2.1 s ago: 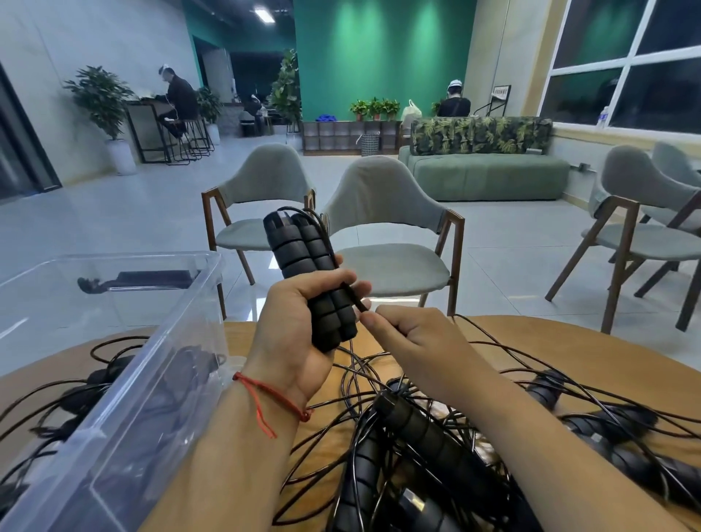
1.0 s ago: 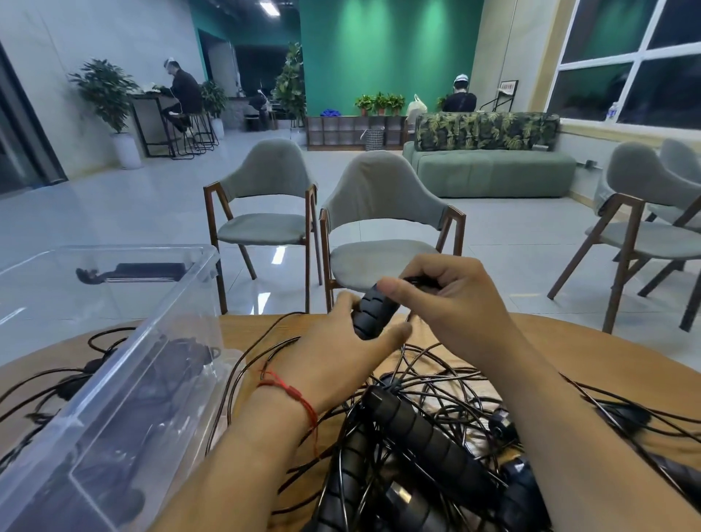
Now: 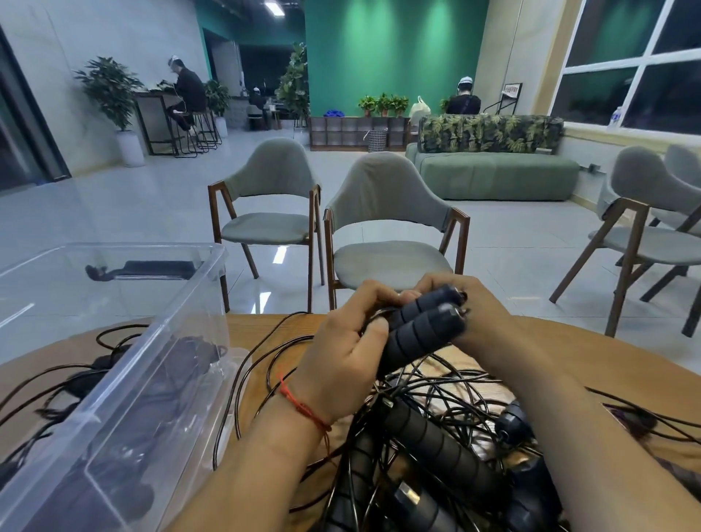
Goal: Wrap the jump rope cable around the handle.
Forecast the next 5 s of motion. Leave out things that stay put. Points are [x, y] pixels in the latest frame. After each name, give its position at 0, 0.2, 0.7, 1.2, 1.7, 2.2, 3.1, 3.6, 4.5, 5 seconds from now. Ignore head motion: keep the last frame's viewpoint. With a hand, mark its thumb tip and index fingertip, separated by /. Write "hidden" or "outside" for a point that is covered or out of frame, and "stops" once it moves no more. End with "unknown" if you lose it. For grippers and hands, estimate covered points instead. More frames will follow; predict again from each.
black jump rope with foam handles: [396, 338] [383, 318] [345, 303] [313, 297] [329, 299] [383, 337] [398, 344] [352, 306] [355, 301] [365, 318]
left hand: [384, 321]/[405, 309] [364, 310]/[389, 307] [326, 292]/[360, 305] [297, 293]/[316, 283] [311, 286]/[326, 286] [402, 337]/[397, 326] [387, 333]/[406, 304] [333, 303]/[349, 310] [348, 289]/[353, 295] [382, 323]/[364, 279]
right hand: [407, 302]/[416, 307] [392, 301]/[399, 322] [368, 325]/[384, 337] [393, 320]/[417, 340] [363, 309]/[375, 313] [381, 298]/[395, 304] [411, 322]/[405, 314] [373, 331]/[368, 338] [374, 316]/[383, 331] [378, 311]/[384, 319]

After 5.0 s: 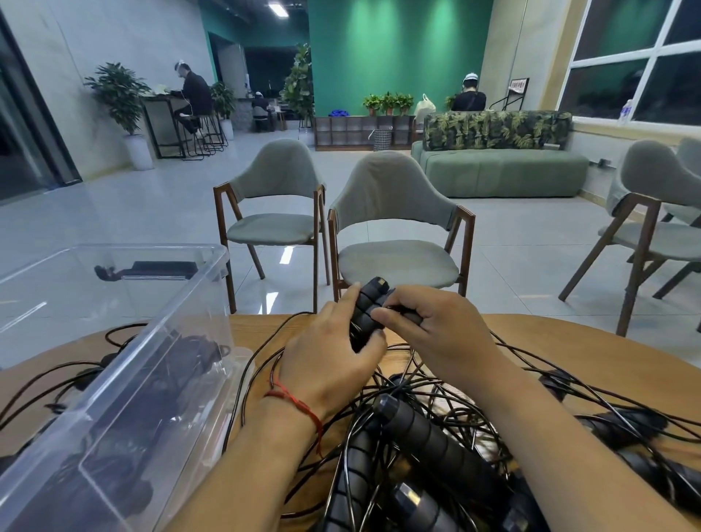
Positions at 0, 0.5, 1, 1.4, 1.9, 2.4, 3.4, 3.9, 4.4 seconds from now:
black jump rope with foam handles: [366, 318] [384, 349] [379, 335] [342, 311] [318, 310] [342, 309] [360, 323] [383, 347] [381, 344]
left hand: [383, 323]/[365, 279] [391, 334]/[402, 321] [366, 315]/[391, 303] [322, 297]/[361, 307] [295, 279]/[341, 292] [333, 284]/[348, 300] [386, 325]/[347, 291] [394, 344]/[398, 321] [366, 325]/[391, 311]
right hand: [379, 312]/[385, 320] [396, 324]/[401, 312] [393, 318]/[388, 317] [375, 319]/[370, 321] [390, 306]/[409, 332] [386, 301]/[395, 324] [388, 304]/[385, 308] [405, 283]/[411, 278] [400, 300]/[404, 313]

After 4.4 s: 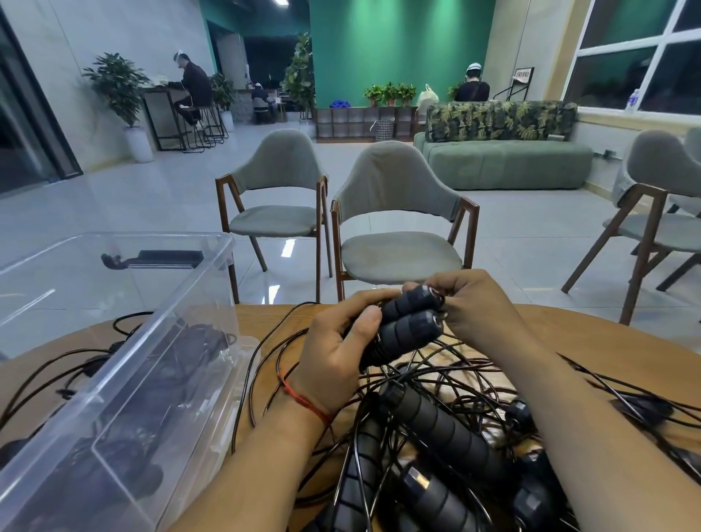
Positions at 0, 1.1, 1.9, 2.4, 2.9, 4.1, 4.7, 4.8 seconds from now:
black jump rope with foam handles: [389, 331] [347, 300] [373, 298] [381, 317] [378, 296] [381, 307] [370, 303] [370, 302]
left hand: [374, 311]/[399, 298] [316, 266]/[376, 281] [385, 297]/[356, 279] [361, 281]/[396, 288] [358, 283]/[414, 306] [357, 289]/[419, 328] [347, 290]/[396, 304] [346, 289]/[388, 302]
right hand: [408, 287]/[412, 301] [401, 286]/[400, 303] [396, 293]/[384, 291] [396, 284]/[379, 300] [402, 274]/[385, 298] [400, 282]/[392, 311] [393, 290]/[394, 303] [394, 287]/[389, 300]

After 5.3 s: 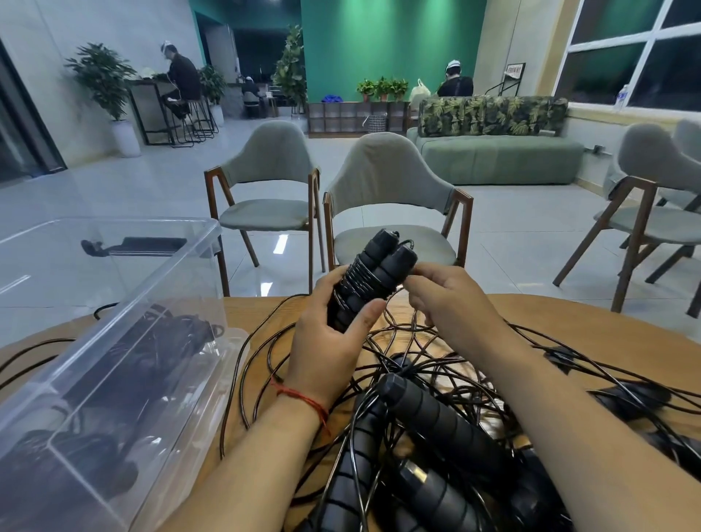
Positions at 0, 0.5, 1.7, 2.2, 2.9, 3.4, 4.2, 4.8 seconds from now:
black jump rope with foam handles: [366, 283] [376, 284] [385, 278] [381, 274] [386, 272] [376, 260] [357, 255] [355, 247]
left hand: [382, 301]/[357, 271] [343, 278]/[361, 291] [382, 297]/[378, 280] [392, 307]/[357, 264] [365, 277]/[409, 294] [382, 281]/[367, 270] [385, 284]/[332, 263] [384, 298]/[332, 239]
right hand: [404, 275]/[392, 295] [394, 268]/[381, 274] [410, 282]/[400, 288] [400, 260]/[391, 270] [412, 246]/[399, 298] [397, 262]/[374, 280] [393, 266]/[382, 285] [361, 278]/[369, 244]

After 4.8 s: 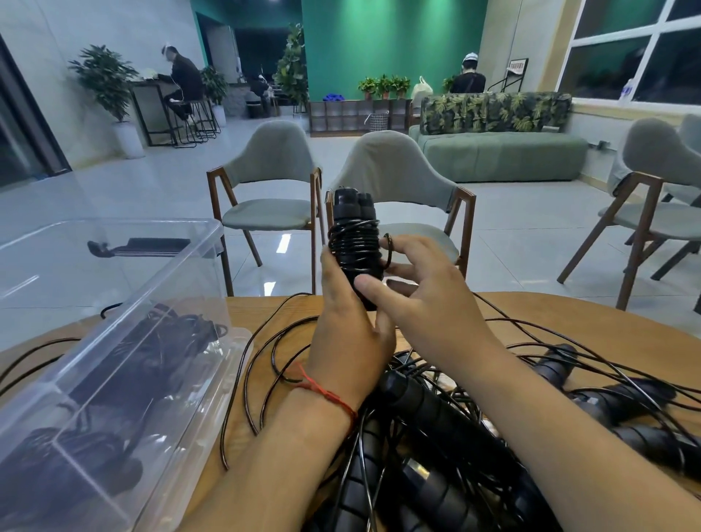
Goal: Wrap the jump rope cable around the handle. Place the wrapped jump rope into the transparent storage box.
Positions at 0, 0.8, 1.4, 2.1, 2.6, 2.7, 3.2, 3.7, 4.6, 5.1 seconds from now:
black jump rope with foam handles: [356, 247] [380, 248] [336, 222] outside outside outside hidden hidden hidden hidden
left hand: [385, 297]/[333, 238] [370, 251]/[390, 249] [362, 225]/[354, 230] outside outside outside outside outside outside outside
right hand: [362, 277]/[370, 244] [392, 256]/[382, 236] [354, 189]/[331, 218] outside outside outside outside/[24, 415] outside/[17, 446] outside [8, 432]/[37, 427]

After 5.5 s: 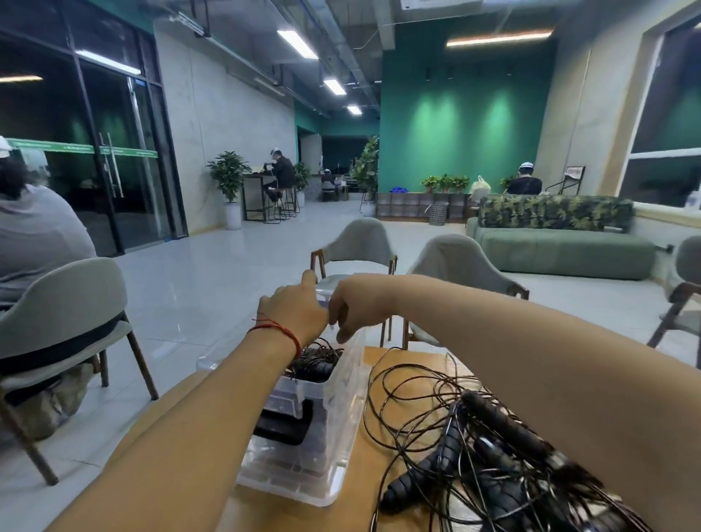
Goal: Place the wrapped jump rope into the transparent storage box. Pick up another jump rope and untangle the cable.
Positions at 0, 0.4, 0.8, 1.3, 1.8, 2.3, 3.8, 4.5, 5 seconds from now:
black jump rope with foam handles: [506, 430] [506, 430] [506, 430] [525, 437] [485, 320] [457, 339] [389, 287] [450, 305] [352, 259]
left hand: [318, 303]/[314, 280] [432, 316]/[434, 293] [491, 418]/[498, 405] [516, 446]/[507, 413] [513, 336]/[516, 353] [558, 341]/[536, 368] [452, 323]/[438, 300] [539, 329]/[524, 321] [407, 264]/[379, 258]
right hand: [337, 342]/[333, 324] [467, 333]/[462, 321] [571, 404]/[551, 393] [593, 470]/[577, 448] [571, 338]/[555, 313] [541, 353]/[556, 361] [590, 348]/[611, 381] [512, 344]/[547, 378] [568, 382]/[576, 392]

